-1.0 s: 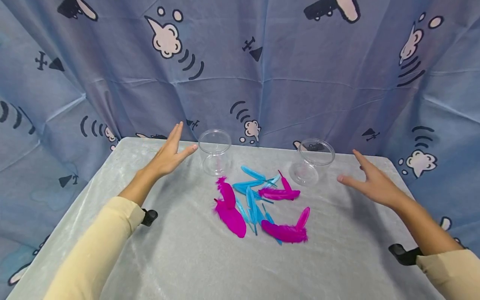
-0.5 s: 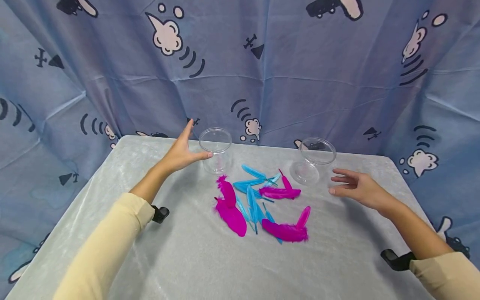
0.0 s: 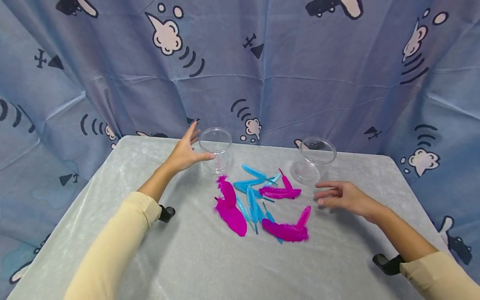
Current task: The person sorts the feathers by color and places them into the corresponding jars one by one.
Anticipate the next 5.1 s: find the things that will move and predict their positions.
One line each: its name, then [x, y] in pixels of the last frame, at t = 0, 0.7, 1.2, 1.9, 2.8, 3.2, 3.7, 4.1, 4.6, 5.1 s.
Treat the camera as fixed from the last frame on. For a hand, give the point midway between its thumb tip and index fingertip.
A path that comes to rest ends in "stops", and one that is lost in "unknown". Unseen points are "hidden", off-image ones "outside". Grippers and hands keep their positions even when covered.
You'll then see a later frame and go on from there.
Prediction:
small slim magenta feather: [304, 217] [304, 217] [303, 218] [304, 217] [318, 196] [320, 189] [316, 168] [303, 153] [282, 138] [265, 123]
broad curved magenta feather: [286, 232] [286, 232] [286, 232] [286, 232] [292, 222] stops
left hand: [214, 138] [218, 140] [220, 143] [221, 145] unknown
right hand: [325, 194] [313, 200] [311, 201] [313, 203] [334, 181] [338, 175] [337, 156] [326, 141] [305, 126] [287, 113]

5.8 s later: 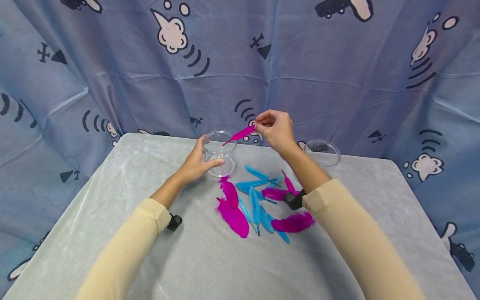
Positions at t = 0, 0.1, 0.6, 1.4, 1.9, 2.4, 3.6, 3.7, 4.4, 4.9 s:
small slim magenta feather: [241, 135] [239, 137] [225, 146] [226, 161] stops
broad curved magenta feather: [293, 223] [293, 223] [293, 223] [293, 223] [293, 223] [293, 223] [292, 224] [292, 224] [297, 220] [294, 203]
right hand: [264, 124] [260, 126] [245, 136] [247, 144] [283, 167] [309, 191] [314, 215] [314, 215] [318, 210] [319, 195]

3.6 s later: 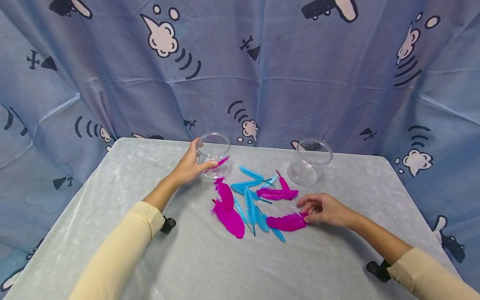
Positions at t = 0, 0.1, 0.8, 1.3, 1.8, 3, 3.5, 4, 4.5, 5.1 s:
broad curved magenta feather: [287, 223] [287, 223] [291, 218] [288, 201] [283, 183] [248, 145] [235, 140] [225, 140] [217, 146] [214, 150]
right hand: [309, 213] [309, 213] [312, 208] [312, 193] [308, 174] [275, 138] [260, 132] [250, 131] [240, 134] [235, 137]

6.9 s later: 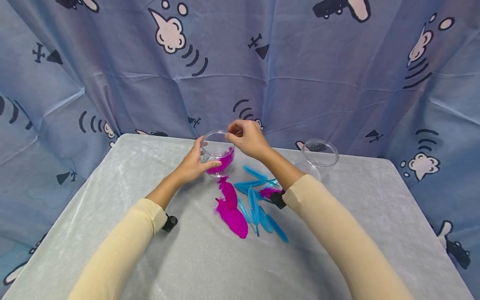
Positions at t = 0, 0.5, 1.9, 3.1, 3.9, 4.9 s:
long fluffy magenta feather: [269, 193] [269, 193] [269, 193] [285, 197] [286, 186] [279, 167]
right hand: [235, 135] [271, 158] [306, 191] [305, 191] [308, 179] [302, 156]

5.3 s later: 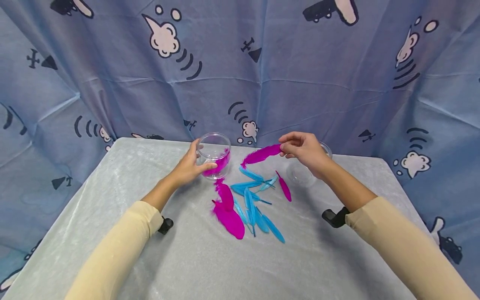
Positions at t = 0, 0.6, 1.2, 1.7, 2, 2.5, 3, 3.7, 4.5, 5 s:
long fluffy magenta feather: [261, 155] [247, 138] [229, 135] [226, 144] [223, 145] [217, 166] stops
right hand: [288, 145] [274, 132] [257, 131] [252, 135] [247, 137] [241, 141] [257, 150] [284, 175] [295, 190] [294, 191]

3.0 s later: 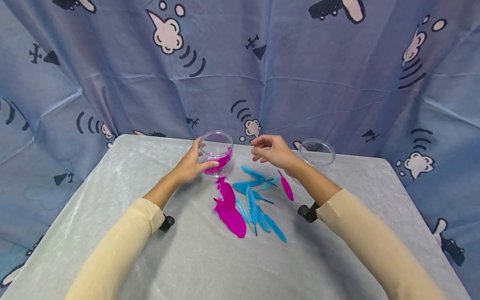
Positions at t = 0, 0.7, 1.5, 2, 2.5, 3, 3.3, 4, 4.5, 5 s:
small slim magenta feather: [287, 187] [287, 187] [287, 187] [286, 185] [285, 185] [285, 183] [286, 182] [291, 172] [284, 166] [263, 157]
right hand: [260, 149] [287, 174] [297, 190] [296, 190] [294, 190] [298, 189] [300, 187] [310, 172] [303, 165] [284, 153]

